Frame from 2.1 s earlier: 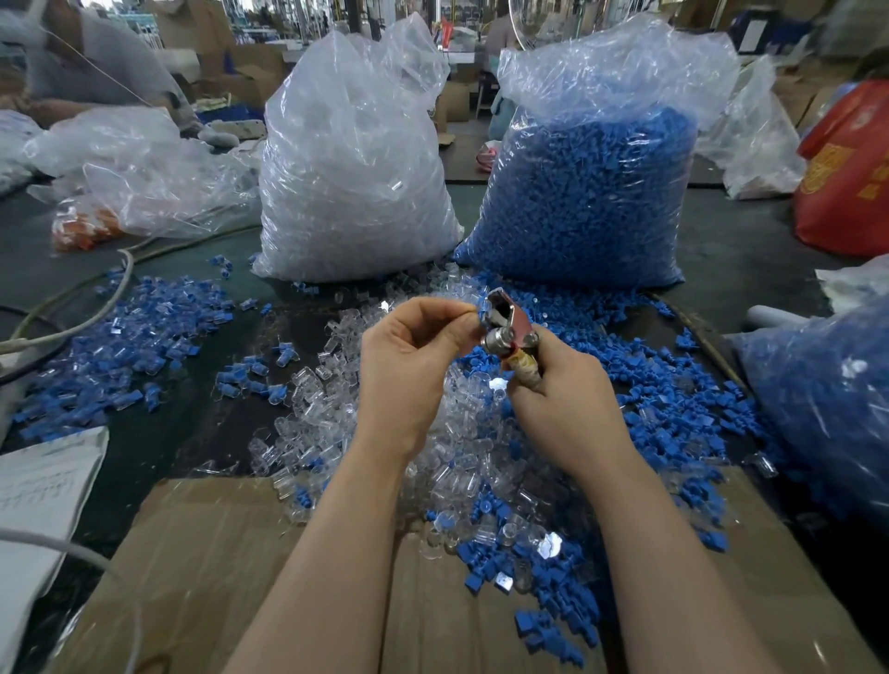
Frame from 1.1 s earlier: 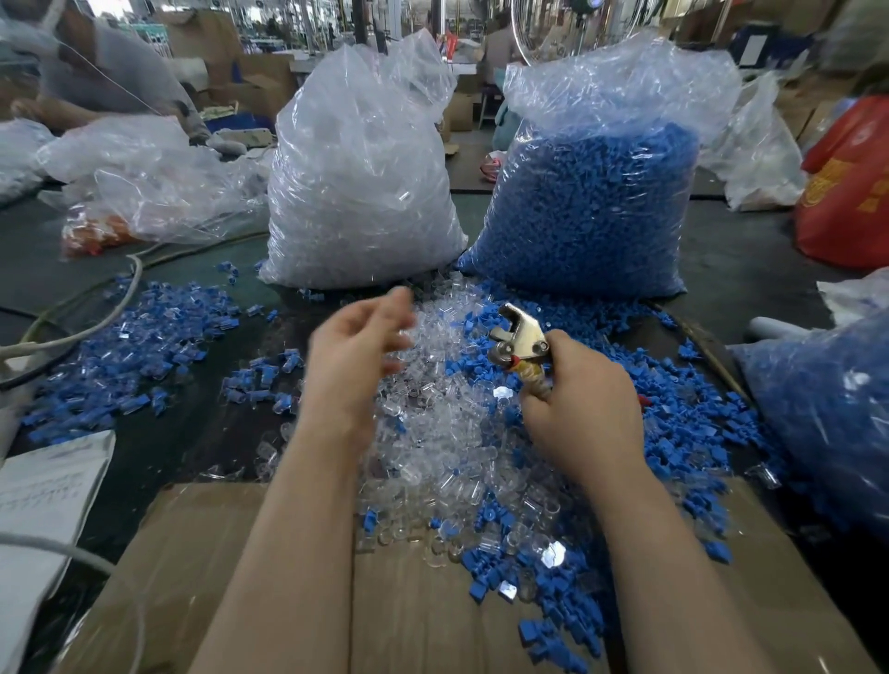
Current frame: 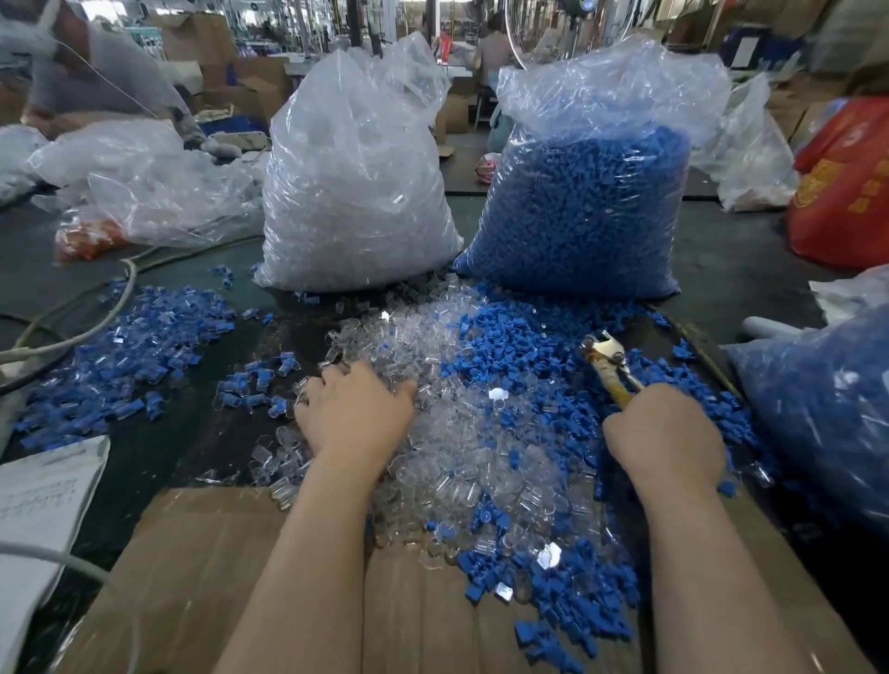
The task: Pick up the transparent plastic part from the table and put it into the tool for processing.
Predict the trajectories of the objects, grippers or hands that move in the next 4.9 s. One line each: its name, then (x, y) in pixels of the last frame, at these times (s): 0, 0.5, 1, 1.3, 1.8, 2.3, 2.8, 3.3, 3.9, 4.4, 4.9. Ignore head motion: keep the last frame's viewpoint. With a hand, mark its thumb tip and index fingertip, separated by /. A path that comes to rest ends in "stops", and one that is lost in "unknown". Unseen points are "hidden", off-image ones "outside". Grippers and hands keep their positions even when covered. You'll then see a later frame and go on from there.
metal pliers with yellow taped handles: (611, 372) (529, 351) (581, 371) (534, 359) (546, 324) (540, 318) (536, 314) (538, 305) stops
small clear and blue plastic part: hidden hidden hidden hidden (448, 379) (452, 366) (475, 360) (473, 345) (498, 350) (511, 345) (499, 345)
left hand: (409, 375)/(357, 371) (445, 386)/(420, 363) (428, 380)/(388, 367) (443, 382)/(431, 361) (456, 386)/(452, 363) (468, 370)/(456, 360) (488, 365)/(484, 352) (480, 352)/(479, 340) (492, 360)/(496, 348) (510, 357)/(515, 345) (494, 349)/(492, 343)
right hand: (620, 419)/(639, 427) (527, 382)/(537, 385) (594, 415)/(617, 413) (548, 400)/(554, 401) (525, 372)/(533, 365) (521, 366)/(526, 361) (518, 361)/(518, 359) (513, 354)/(514, 348) (512, 353)/(518, 347) (518, 353)/(522, 355) (515, 349)/(512, 347)

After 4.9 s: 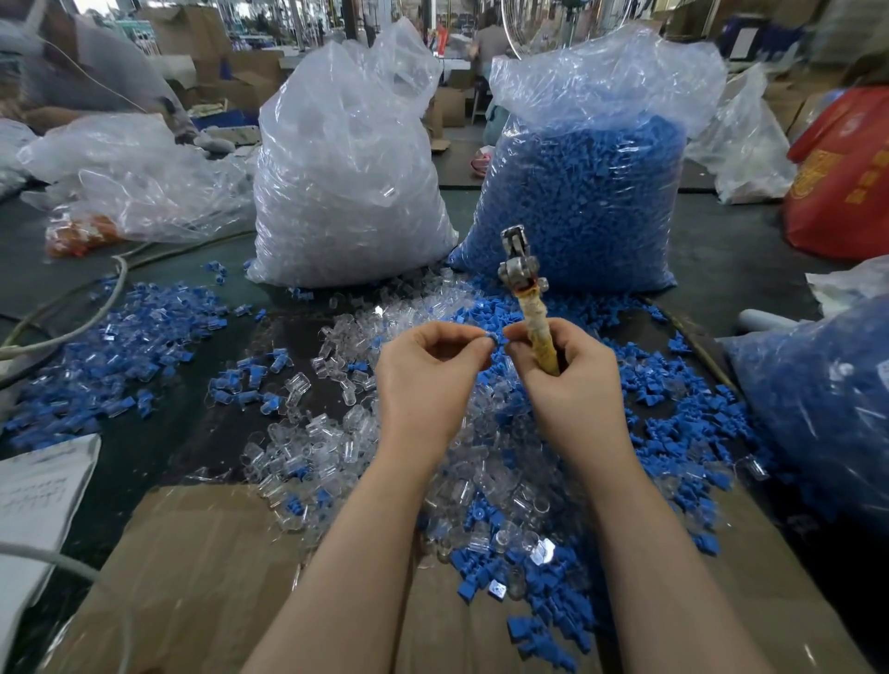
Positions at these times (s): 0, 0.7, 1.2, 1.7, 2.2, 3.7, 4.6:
metal pliers with yellow taped handles: (529, 297) (533, 297) (532, 297) (524, 314) (511, 313) (535, 295) (527, 299)
small clear and blue plastic part: (493, 339) (477, 323) (501, 337) (464, 317) (468, 322) (498, 338) (502, 338)
left hand: (489, 343)/(486, 337) (473, 331)/(472, 326) (493, 338)/(496, 333) (461, 326)/(459, 319) (468, 330)/(464, 325) (492, 349)/(495, 329) (499, 349)/(501, 327)
right hand: (510, 343)/(506, 341) (507, 339)/(511, 353) (505, 338)/(509, 352) (506, 361)/(519, 358) (492, 355)/(504, 367) (509, 333)/(509, 346) (507, 339)/(510, 356)

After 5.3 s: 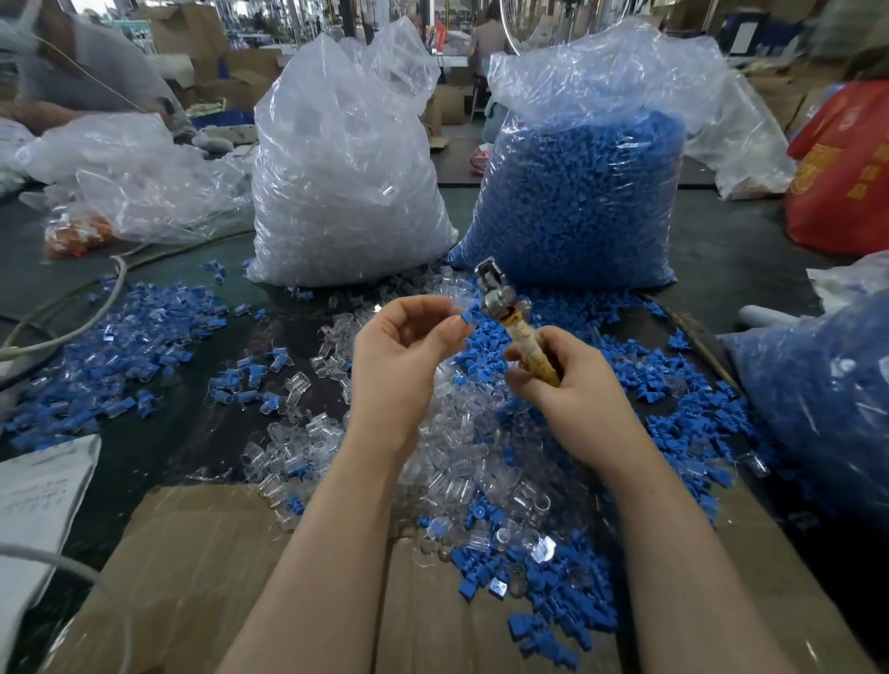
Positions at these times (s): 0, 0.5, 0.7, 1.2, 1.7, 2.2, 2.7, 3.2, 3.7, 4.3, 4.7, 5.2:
metal pliers with yellow taped handles: (514, 321) (495, 344) (496, 346) (490, 347) (527, 337) (553, 357) (557, 366) (557, 365) (559, 365) (558, 364) (555, 338) (554, 315)
small clear and blue plastic part: (463, 310) (452, 310) (454, 310) (452, 312) (261, 351) hidden hidden hidden hidden hidden hidden hidden
left hand: (463, 324)/(454, 308) (449, 319)/(439, 303) (449, 321)/(441, 305) (449, 319)/(439, 301) (259, 347)/(269, 340) (233, 349)/(259, 347) (365, 386)/(336, 382) (385, 362)/(325, 365) (389, 351)/(329, 344) (391, 356)/(346, 364) (423, 360)/(394, 340) (441, 375)/(462, 357)
right hand: (503, 367)/(510, 364) (494, 390)/(512, 380) (501, 397)/(513, 386) (509, 399)/(510, 389) (547, 365)/(547, 354) (581, 395)/(596, 385) (581, 405)/(596, 402) (581, 409)/(596, 408) (584, 409)/(599, 409) (585, 404)/(592, 400) (567, 374)/(579, 371) (544, 351)/(557, 355)

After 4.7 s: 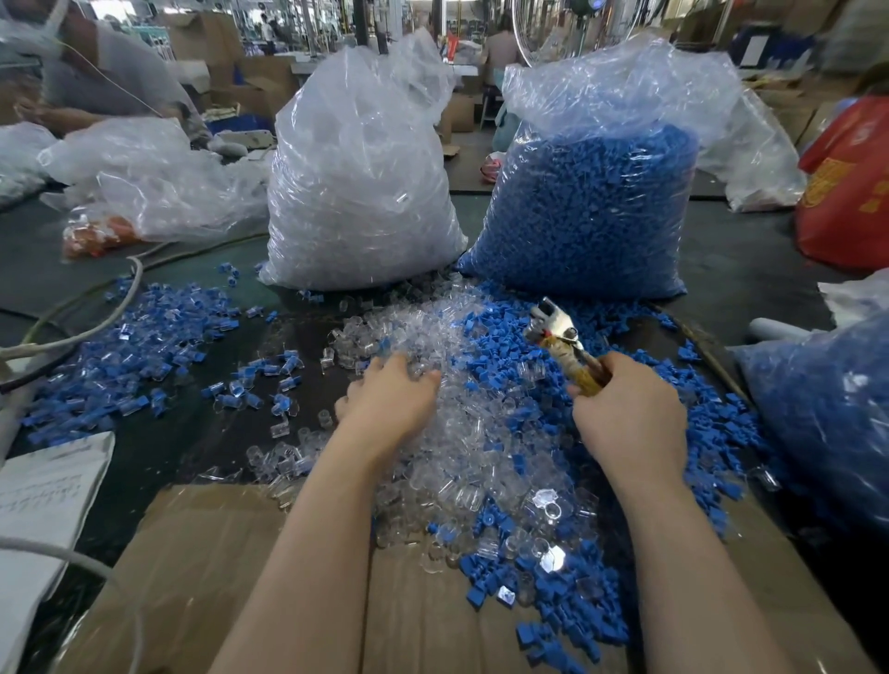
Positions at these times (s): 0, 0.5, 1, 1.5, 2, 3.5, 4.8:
metal pliers with yellow taped handles: (565, 346) (565, 324) (568, 315) (568, 313) (565, 307) (555, 304) (531, 314)
small clear and blue plastic part: hidden hidden (462, 381) (473, 366) (491, 355) (513, 345) (502, 337)
left hand: (434, 366)/(405, 345) (452, 381)/(472, 363) (464, 378)/(468, 362) (473, 361)/(484, 346) (500, 357)/(486, 348) (513, 357)/(513, 332) (504, 350)/(505, 331)
right hand: (577, 382)/(589, 380) (554, 359)/(567, 364) (548, 351)/(561, 369) (547, 346)/(560, 368) (539, 342)/(548, 357) (527, 341)/(534, 354) (517, 352)/(515, 356)

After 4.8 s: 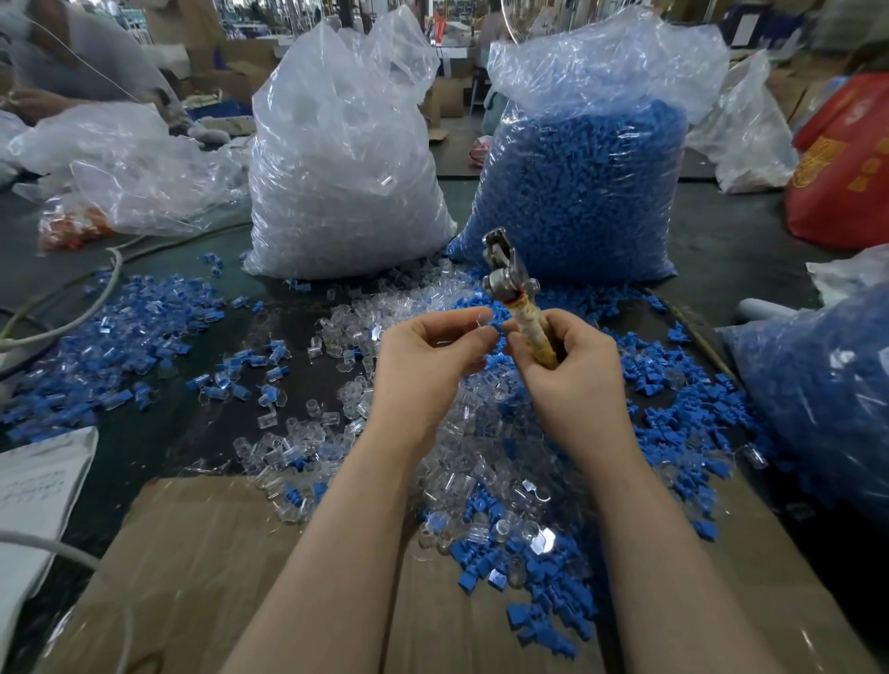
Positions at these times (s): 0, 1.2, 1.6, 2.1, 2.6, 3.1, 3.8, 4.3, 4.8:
metal pliers with yellow taped handles: (520, 297) (518, 347) (516, 350) (510, 343) (531, 303) (528, 305) (524, 304) (522, 313) (573, 359)
small clear and blue plastic part: (490, 321) (475, 318) (474, 320) (470, 313) (481, 313) (431, 302) hidden hidden hidden
left hand: (492, 334)/(494, 315) (474, 331)/(465, 301) (470, 332)/(461, 303) (470, 322)/(458, 297) (479, 326)/(476, 301) (435, 317)/(426, 299) (443, 339)/(437, 330) (486, 350)/(483, 336) (454, 331)/(454, 320)
right hand: (506, 336)/(505, 340) (527, 399)/(523, 377) (535, 402)/(528, 382) (529, 398)/(521, 382) (505, 344)/(507, 348) (503, 349)/(511, 354) (487, 358)/(517, 348) (510, 355)/(517, 352) (590, 392)/(598, 392)

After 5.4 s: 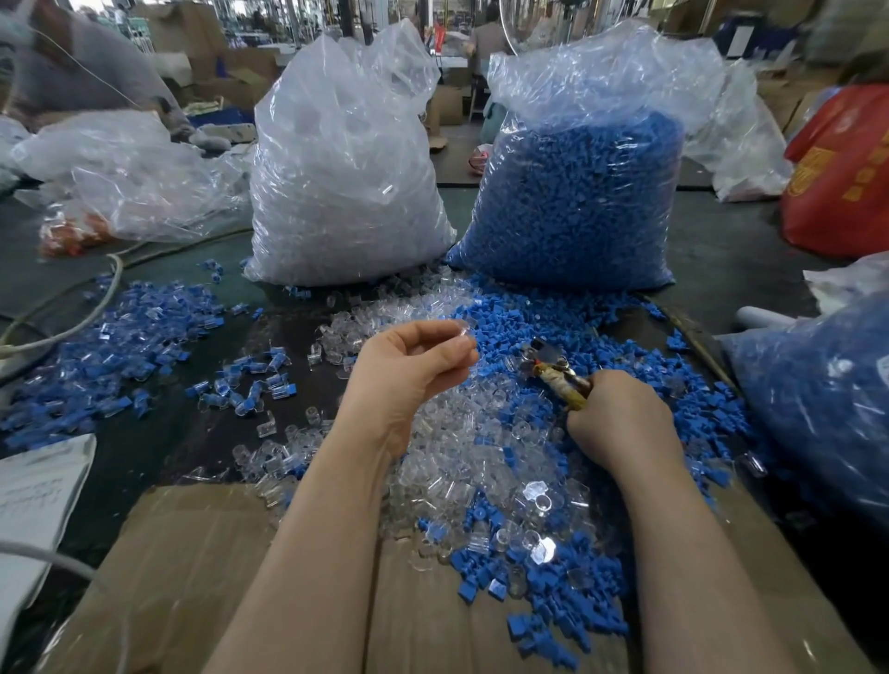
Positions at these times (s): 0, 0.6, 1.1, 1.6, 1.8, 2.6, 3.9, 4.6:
metal pliers with yellow taped handles: (557, 377) (582, 287) (591, 286) (574, 289) (565, 292) (545, 302) (509, 351) (554, 341)
small clear and blue plastic part: (465, 333) (521, 351) (499, 334) (501, 334) (508, 333) (479, 322) (465, 318) (256, 358)
left hand: (471, 346)/(464, 330) (511, 355)/(509, 346) (498, 341)/(493, 327) (500, 347)/(496, 329) (505, 348)/(501, 329) (487, 335)/(478, 316) (474, 329)/(457, 304) (253, 359)/(265, 344)
right hand: (580, 411)/(587, 411) (522, 329)/(537, 333) (523, 327)/(535, 320) (522, 329)/(534, 320) (517, 330)/(529, 321) (518, 338)/(522, 340) (529, 401)/(515, 387) (572, 368)/(574, 357)

